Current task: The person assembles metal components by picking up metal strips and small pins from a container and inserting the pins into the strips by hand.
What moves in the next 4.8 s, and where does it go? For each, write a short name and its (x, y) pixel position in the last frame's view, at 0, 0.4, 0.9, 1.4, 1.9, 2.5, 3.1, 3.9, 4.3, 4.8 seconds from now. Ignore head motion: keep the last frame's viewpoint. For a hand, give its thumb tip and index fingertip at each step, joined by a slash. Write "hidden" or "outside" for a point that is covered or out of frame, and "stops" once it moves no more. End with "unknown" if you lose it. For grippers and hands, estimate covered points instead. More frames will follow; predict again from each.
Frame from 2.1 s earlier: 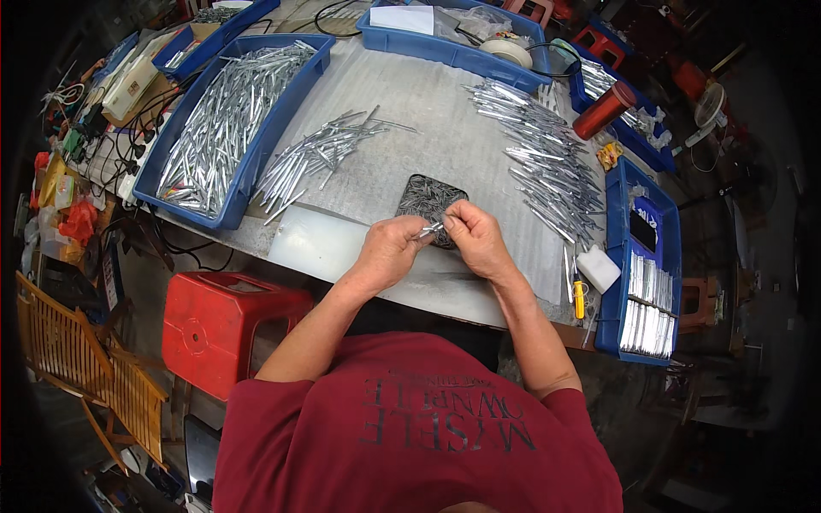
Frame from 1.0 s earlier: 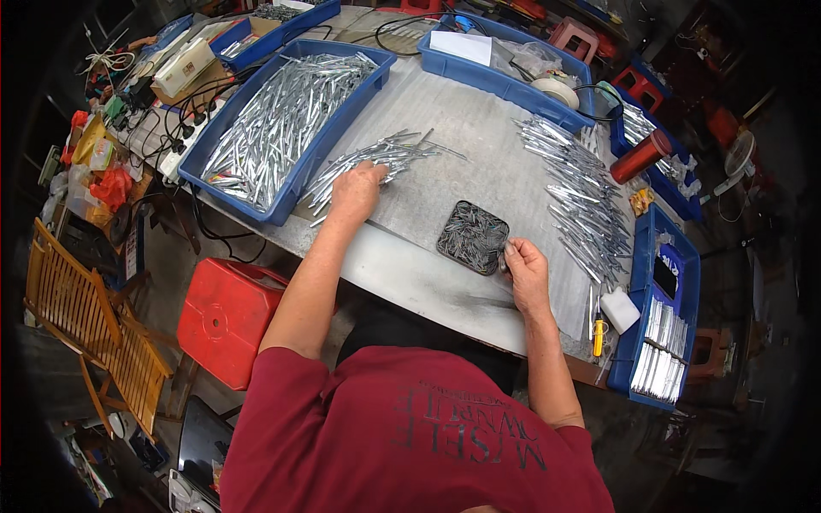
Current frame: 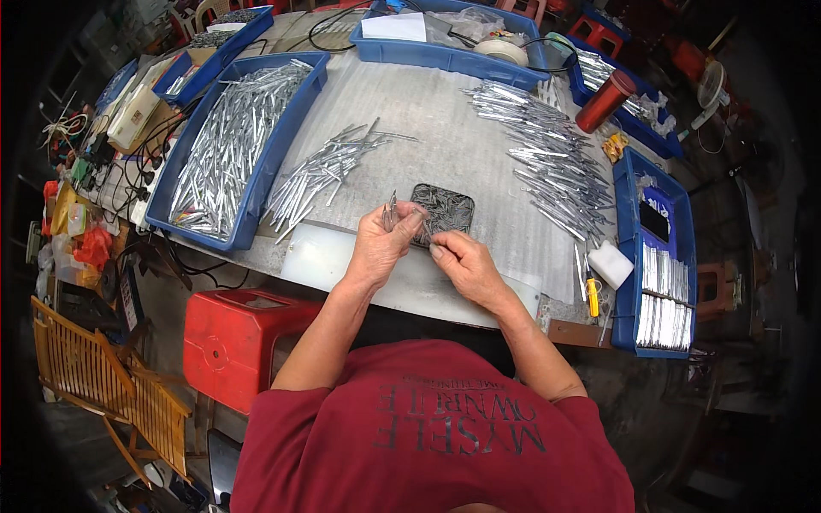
bunch of silver metal strips: (391, 214) (414, 230) (404, 235) (404, 238) (407, 239) (419, 243) (425, 247) (429, 248) (384, 216) (343, 173)
pinch of small metal pins: (431, 244) (438, 249) (448, 235) (457, 221) (465, 208) (461, 212) (456, 222) (454, 228) (467, 217) (472, 226)
left hand: (421, 215)/(424, 214) (439, 228)/(437, 229) (420, 232)/(427, 235) (418, 236)/(423, 241) (424, 237)/(429, 240) (433, 248)/(431, 251) (439, 249)/(437, 251) (440, 248)/(433, 254) (400, 218)/(399, 223) (333, 177)/(342, 166)
right hand: (435, 251)/(434, 242) (439, 254)/(442, 249) (460, 223)/(459, 216) (457, 219)/(459, 215) (469, 209)/(461, 198) (460, 215)/(455, 213) (454, 219)/(452, 225) (453, 226)/(452, 231) (471, 214)/(461, 215) (473, 221)/(464, 225)

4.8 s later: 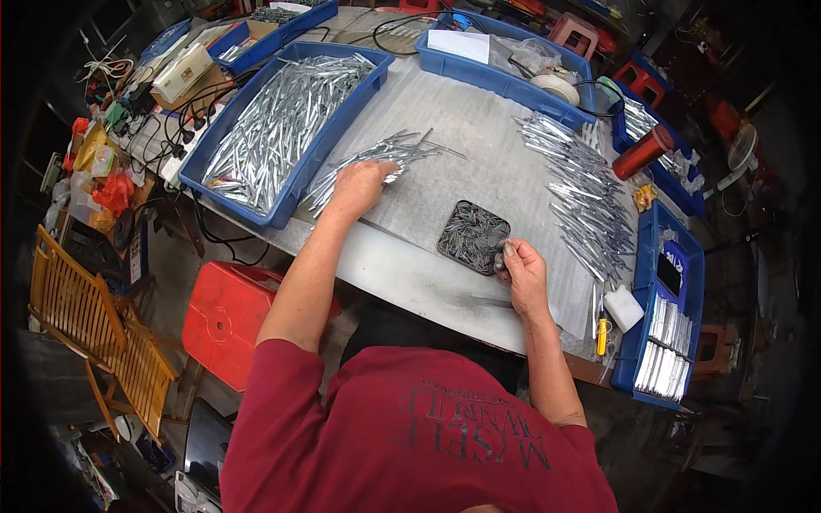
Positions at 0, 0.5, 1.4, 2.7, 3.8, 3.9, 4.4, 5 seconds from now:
bunch of silver metal strips: (389, 174) (417, 187) (427, 220) (453, 260) (462, 259) (463, 260) (423, 220) (398, 195)
pinch of small metal pins: (505, 249) (509, 250) hidden (487, 252) (488, 248) (488, 249) (502, 249) (503, 262)
left hand: (378, 176)/(389, 167) (410, 183)/(427, 174) (438, 222)/(439, 213) (450, 259)/(462, 249) (446, 254)/(465, 248) (446, 254)/(466, 248) (416, 225)/(422, 219) (387, 207)/(384, 199)
right hand: (508, 245)/(498, 246) (512, 246)/(504, 247) (491, 251)/(488, 249) (489, 259)/(488, 244) (491, 249)/(490, 251) (488, 248)/(488, 251) (502, 248)/(497, 249) (503, 259)/(497, 262)

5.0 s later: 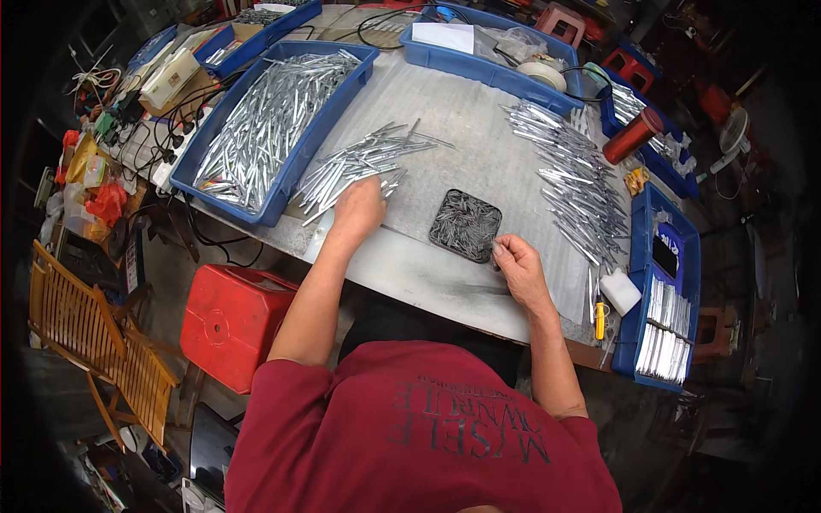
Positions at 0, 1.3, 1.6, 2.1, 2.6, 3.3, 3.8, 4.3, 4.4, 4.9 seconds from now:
bunch of silver metal strips: (387, 187) (440, 251) (436, 251) (432, 248) (438, 247) (446, 250) (452, 249) (454, 246) (456, 245) (370, 171)
pinch of small metal pins: (495, 249) hidden hidden (488, 222) (487, 225) (485, 231) (483, 230) (484, 226) (482, 226) (503, 235)
left hand: (377, 200)/(373, 193) (446, 259)/(441, 256) (442, 258)/(433, 257) (440, 255)/(435, 253) (449, 252)/(445, 251) (459, 255)/(456, 250) (461, 249)/(461, 243) (460, 246)/(460, 239) (461, 246)/(463, 236) (370, 176)/(363, 173)
right hand: (495, 246)/(490, 249) (493, 229)/(494, 223) (483, 230)/(485, 228) (491, 225)/(490, 222) (489, 231)/(485, 220) (485, 232)/(479, 233) (484, 229)/(481, 233) (483, 225)/(481, 231) (483, 226)/(480, 230) (502, 230)/(494, 232)

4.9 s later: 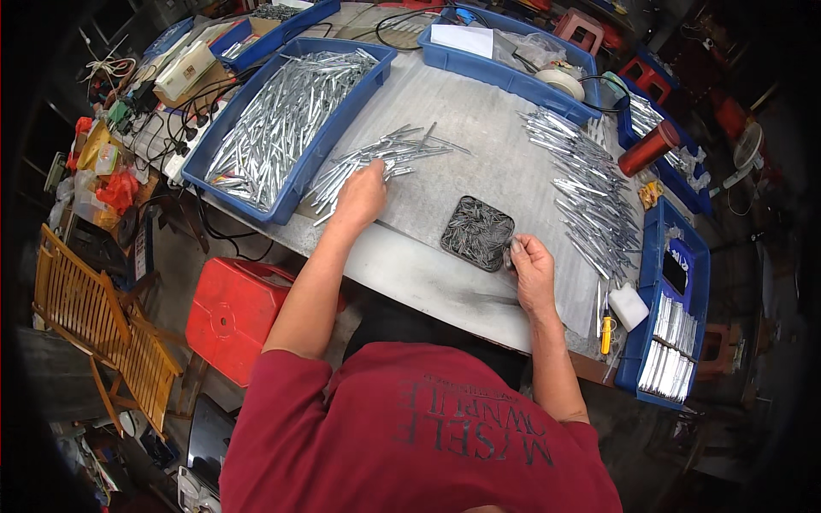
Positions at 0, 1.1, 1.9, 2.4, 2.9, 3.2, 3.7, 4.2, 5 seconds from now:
bunch of silver metal strips: (384, 173) (452, 245) (443, 236) (442, 242) (444, 245) (450, 249) (455, 254) (460, 254) (391, 194)
pinch of small metal pins: (514, 245) (506, 248) hidden hidden (500, 230) (498, 236) (497, 241) (500, 239) (509, 247)
left hand: (384, 178)/(376, 174) (477, 247)/(472, 248) (465, 241)/(466, 240) (461, 250)/(461, 248) (461, 251)/(461, 250) (466, 256)/(467, 255) (471, 263)/(470, 263) (473, 262)/(471, 258) (406, 202)/(401, 208)
right hand: (514, 240)/(506, 241) (506, 246)/(503, 245) (512, 239)/(512, 234) (500, 240)/(496, 239) (503, 238)/(502, 230) (498, 245)/(496, 229) (496, 241)/(492, 241) (498, 239)/(493, 242) (506, 244)/(499, 248)

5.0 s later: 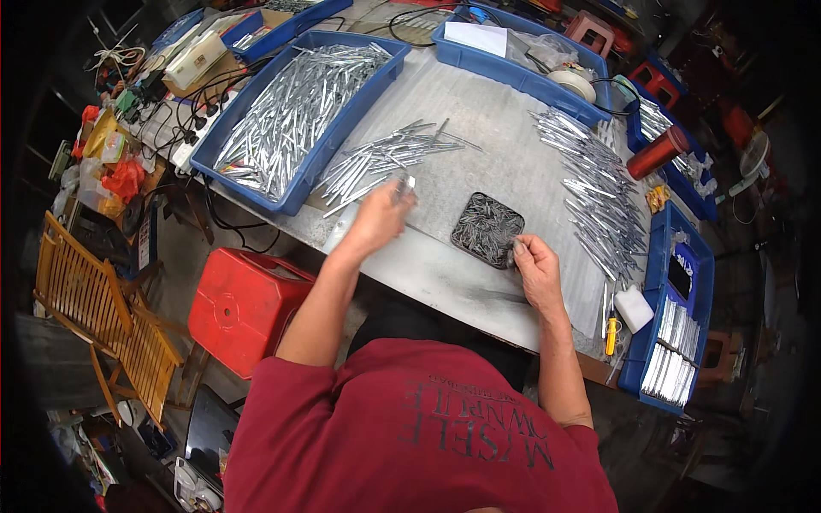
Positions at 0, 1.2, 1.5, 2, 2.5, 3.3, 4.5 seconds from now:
bunch of silver metal strips: (402, 189) (437, 204) (430, 221) (448, 232) (466, 243) (471, 247) (475, 245)
pinch of small metal pins: (518, 245) hidden hidden (504, 228) stops
left hand: (417, 197)/(411, 203) (459, 211)/(456, 208) (453, 227)/(450, 224) (463, 237)/(458, 235) (479, 249)/(475, 245) stops
right hand: (515, 242)/(508, 245) (502, 235)/(504, 230) (502, 235)/(501, 235) (505, 231)/(505, 223) (509, 231)/(503, 228) stops

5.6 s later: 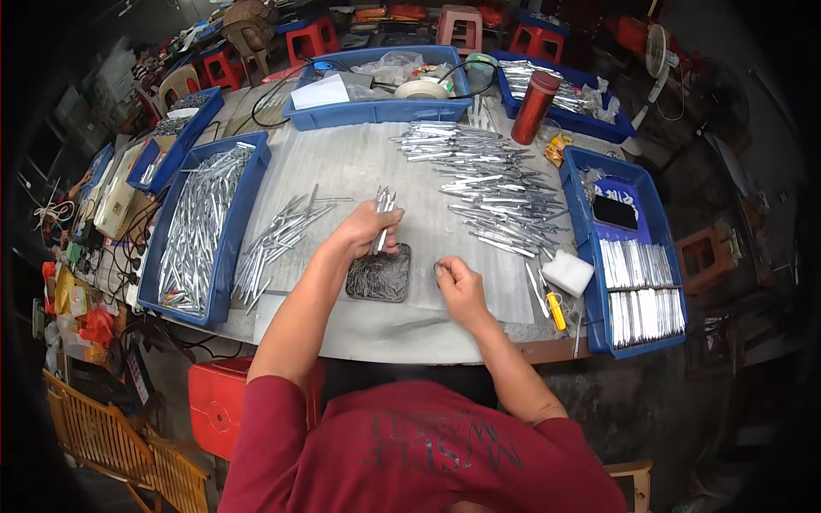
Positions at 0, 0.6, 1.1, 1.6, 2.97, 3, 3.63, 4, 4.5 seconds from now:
bunch of silver metal strips: (384, 217) (433, 166) (442, 157) (448, 159) hidden hidden hidden hidden hidden
silver metal strip: (258, 296) (258, 296) (258, 296) (258, 296) (258, 296) (258, 296) (264, 284) (257, 258) (332, 289)
pinch of small metal pins: (437, 265) (433, 269) (432, 271) (432, 272) (449, 268) (449, 267) (453, 262) (452, 263) (402, 295)
left hand: (405, 210)/(396, 219) (426, 173)/(428, 164) (436, 162)/(438, 153) (456, 169)/(444, 156) (284, 230)/(281, 226) (278, 235)/(275, 232) (272, 283)/(269, 281) (274, 255)/(272, 251) (344, 281)/(341, 270)
right hand: (439, 268)/(439, 266) (434, 271)/(436, 268) (433, 272)/(435, 269) (433, 273)/(435, 269) (448, 269)/(447, 267) (449, 268)/(448, 267) (452, 260)/(451, 260) (452, 261)/(451, 260) (405, 293)/(402, 291)

